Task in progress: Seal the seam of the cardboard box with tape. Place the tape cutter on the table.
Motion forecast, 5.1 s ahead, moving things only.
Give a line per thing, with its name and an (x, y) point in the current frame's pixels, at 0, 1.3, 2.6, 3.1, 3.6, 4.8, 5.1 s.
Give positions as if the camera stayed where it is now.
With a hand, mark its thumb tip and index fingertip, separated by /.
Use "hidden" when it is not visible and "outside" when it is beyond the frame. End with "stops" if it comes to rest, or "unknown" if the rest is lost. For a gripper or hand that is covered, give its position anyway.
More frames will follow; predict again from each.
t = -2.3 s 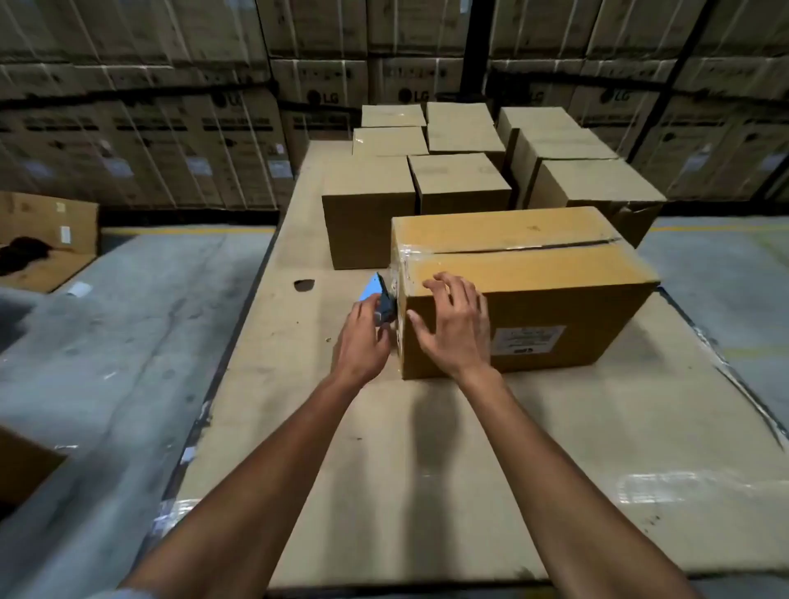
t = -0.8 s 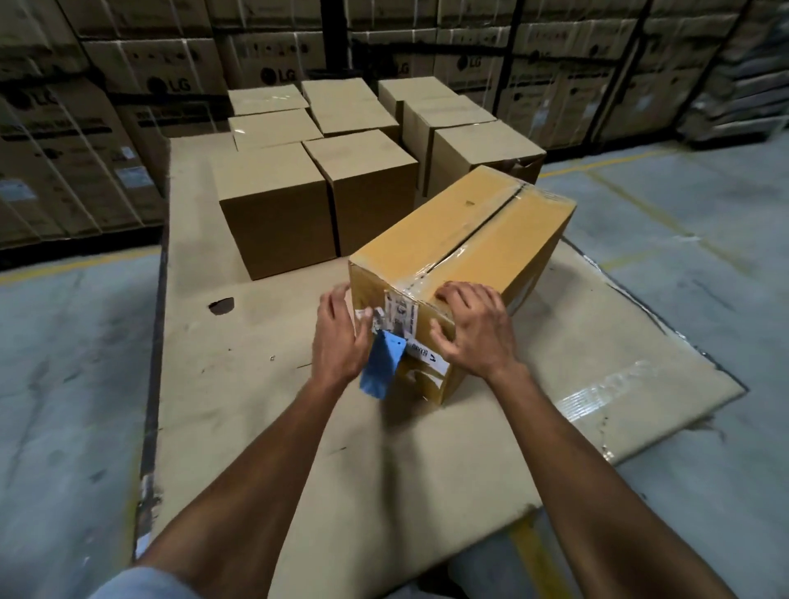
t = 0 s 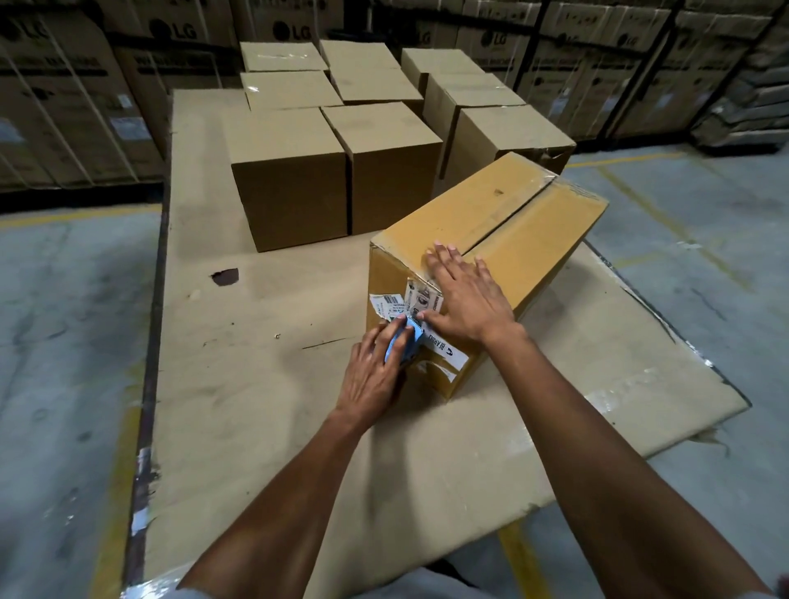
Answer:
blue tape cutter with tape roll: (402, 345) (401, 334) (392, 336) (392, 336) (389, 343) (323, 380) (302, 372)
left hand: (401, 373)/(404, 327) (395, 358)/(410, 318) (390, 367)/(408, 322) (388, 362)/(410, 316) (387, 364)/(398, 326) (322, 344)/(336, 336) (310, 325)/(314, 336)
right hand: (418, 310)/(433, 247) (420, 315)/(435, 246) (416, 323)/(437, 244) (415, 322)/(437, 245) (413, 329)/(436, 244) (362, 363)/(353, 327) (341, 378)/(339, 346)

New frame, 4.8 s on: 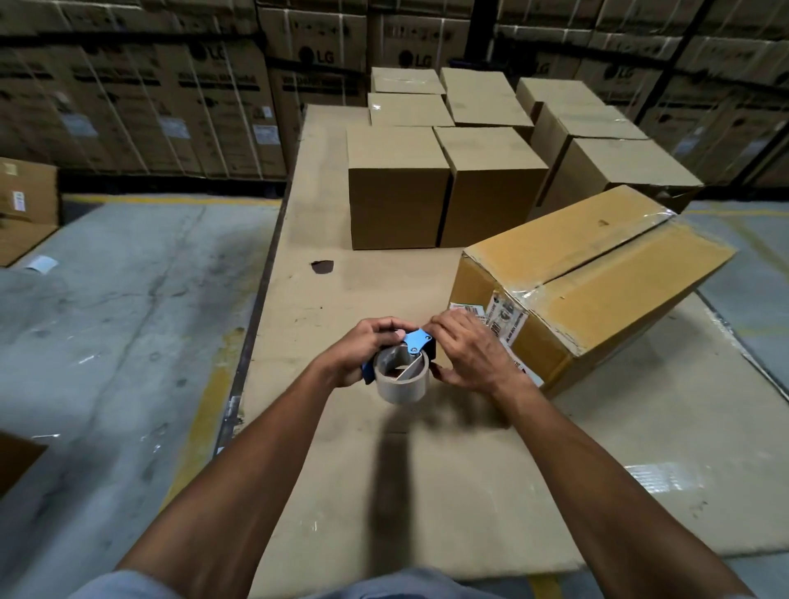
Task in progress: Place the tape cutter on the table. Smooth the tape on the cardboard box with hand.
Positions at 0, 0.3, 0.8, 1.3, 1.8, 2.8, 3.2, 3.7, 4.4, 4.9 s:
yellow-brown cardboard box: (586, 284) (586, 284) (586, 284) (586, 284) (586, 284) (580, 287) (581, 289) (580, 287) (576, 290) (570, 286)
blue tape cutter with tape roll: (402, 367) (383, 360) (369, 372) (362, 362) (375, 370) stops
left hand: (401, 338)/(415, 334) (393, 319)/(394, 331) (376, 381)/(378, 356) (365, 365)/(365, 342) (450, 293)/(449, 271) (501, 307)/(514, 262) (504, 305)/(523, 263) (504, 305)/(522, 267) (505, 304)/(520, 274) (489, 315)/(521, 275)
right hand: (434, 365)/(432, 329) (412, 375)/(414, 345) (379, 388)/(384, 364) (374, 374)/(373, 345) (462, 298)/(463, 274) (507, 307)/(552, 275) (511, 301)/(540, 271) (508, 314)/(538, 275) (514, 304)/(535, 279) (501, 323)/(544, 288)

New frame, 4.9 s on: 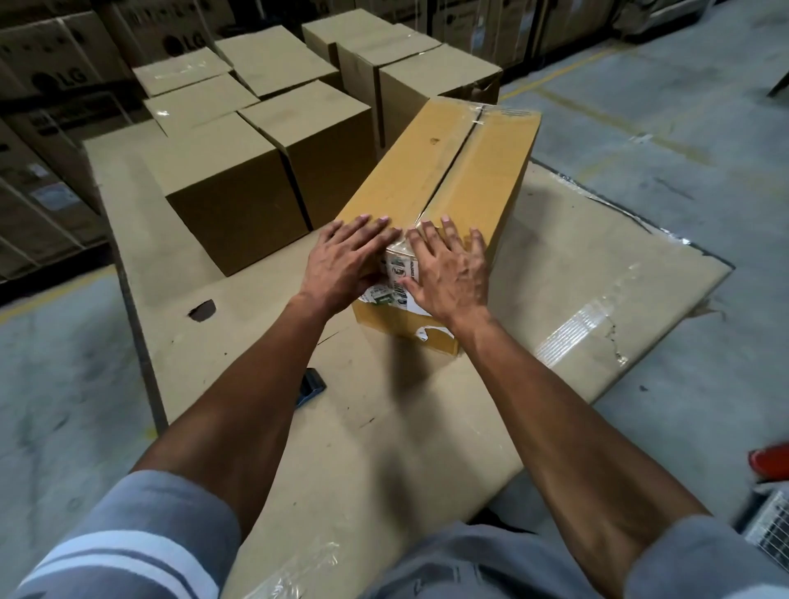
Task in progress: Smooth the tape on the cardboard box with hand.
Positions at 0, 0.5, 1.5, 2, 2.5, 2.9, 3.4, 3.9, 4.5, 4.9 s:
left hand: (385, 275)/(393, 223) (387, 271)/(389, 223) (386, 253)/(389, 224) (392, 273)/(388, 224) (393, 270)/(385, 222) (390, 270)/(388, 234) (394, 266)/(401, 226) (391, 259)/(398, 235) (385, 261)/(395, 236) (391, 249)/(384, 241)
right hand: (399, 276)/(419, 225) (400, 268)/(417, 225) (403, 254)/(416, 228) (400, 273)/(415, 224) (402, 267)/(414, 225) (403, 277)/(407, 237) (406, 259)/(414, 219) (406, 259)/(410, 235) (409, 257)/(411, 243) (404, 248)/(417, 246)

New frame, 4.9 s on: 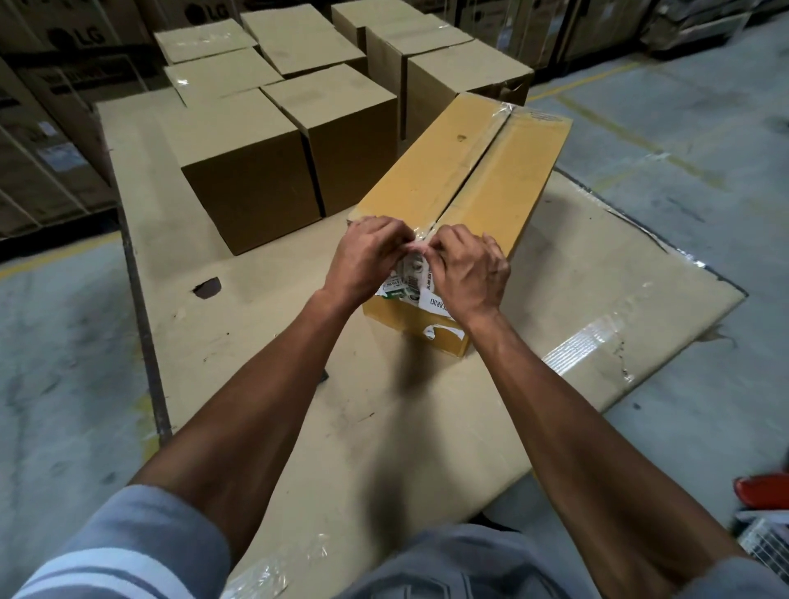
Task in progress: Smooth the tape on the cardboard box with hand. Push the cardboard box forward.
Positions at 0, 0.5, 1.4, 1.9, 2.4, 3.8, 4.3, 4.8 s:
yellow-brown cardboard box: (462, 211) (462, 211) (456, 212) (468, 208) (447, 207) (374, 187) (394, 177) (394, 177)
blue tape cutter with tape roll: (323, 377) (323, 377) (323, 377) (323, 377) (323, 377) (323, 377) (323, 377) (287, 377)
left hand: (411, 245)/(405, 235) (410, 260)/(407, 228) (378, 268)/(380, 214) (372, 192)/(369, 185) (464, 234)/(446, 189) (383, 236)/(377, 179) (318, 343)/(296, 307) (285, 384)/(251, 356)
right hand: (425, 245)/(438, 244) (423, 254)/(443, 240) (380, 272)/(408, 231) (416, 217)/(416, 202) (479, 195)/(474, 180) (430, 208)/(425, 161) (359, 322)/(347, 305) (323, 359)/(327, 360)

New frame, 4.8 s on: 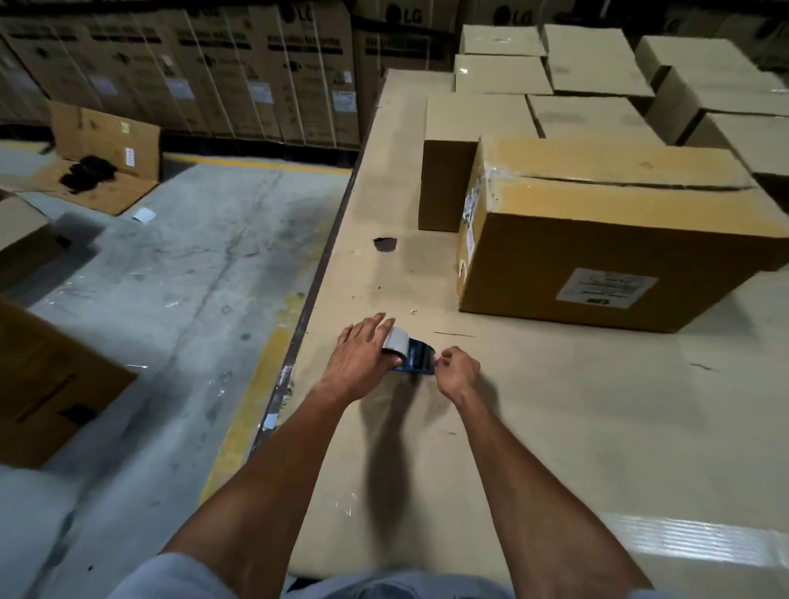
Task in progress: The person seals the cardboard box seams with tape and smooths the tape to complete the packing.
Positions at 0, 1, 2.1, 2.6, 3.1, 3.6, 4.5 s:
blue tape cutter with tape roll: (407, 352) (405, 350) (411, 355) (409, 349) (400, 296) (397, 248) (388, 251)
left hand: (399, 356)/(387, 316) (408, 350)/(397, 322) (413, 345)/(412, 320) (415, 370)/(414, 322) (390, 320)/(396, 287) (387, 269)/(400, 238) (416, 318)/(419, 293)
right hand: (439, 356)/(441, 359) (426, 352)/(429, 359) (441, 367)/(442, 359) (444, 355)/(443, 351) (434, 306)/(431, 306) (436, 258)/(428, 263) (471, 305)/(469, 303)

